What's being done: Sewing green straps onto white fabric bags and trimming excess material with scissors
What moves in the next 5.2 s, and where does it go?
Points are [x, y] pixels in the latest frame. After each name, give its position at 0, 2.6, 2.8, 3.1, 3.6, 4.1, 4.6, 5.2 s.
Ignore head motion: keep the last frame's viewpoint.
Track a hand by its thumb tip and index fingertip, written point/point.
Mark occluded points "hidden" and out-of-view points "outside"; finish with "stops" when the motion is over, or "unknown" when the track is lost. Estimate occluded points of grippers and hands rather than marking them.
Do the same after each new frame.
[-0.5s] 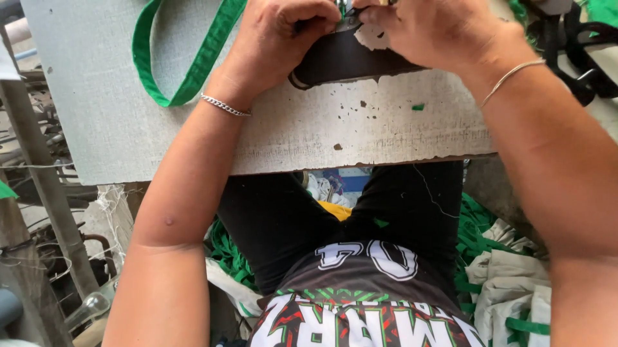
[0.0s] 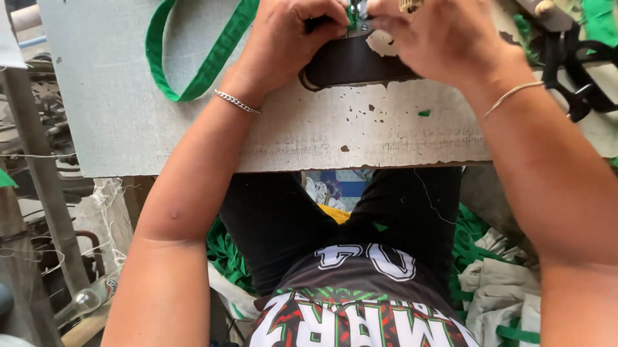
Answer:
white fabric tote bag with green straps and zipper: [212, 58] hidden hidden [186, 33] [187, 47] [220, 96] [216, 110] [234, 111]
small blue thread snips: hidden [436, 2] outside [370, 52] [289, 80] [338, 149] [346, 165] [320, 166]

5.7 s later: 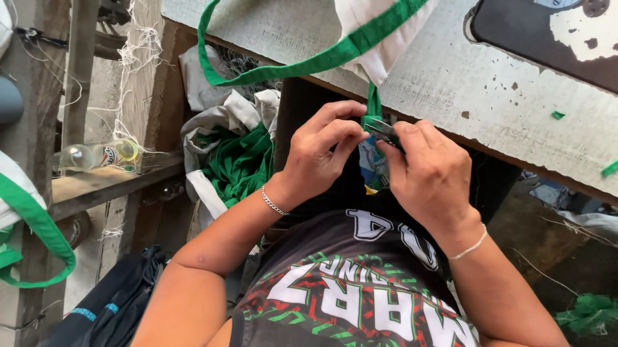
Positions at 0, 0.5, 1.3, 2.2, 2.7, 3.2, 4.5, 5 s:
white fabric tote bag with green straps and zipper: [381, 34] [382, 32] outside [413, 105] [418, 118] [388, 143] [468, 233] [455, 237]
small blue thread snips: [388, 134] [400, 121] hidden [601, 64] outside stops
left hand: [365, 131]/[362, 134] [365, 140]/[358, 144] outside outside [323, 188]/[330, 115] [286, 152]/[287, 151] [366, 210]/[357, 207] [370, 220]/[356, 207]
right hand: [380, 139]/[395, 127] [398, 127]/[411, 122] [377, 110]/outside [540, 93]/[602, 57] [481, 82]/outside [499, 167]/[512, 165] outside outside

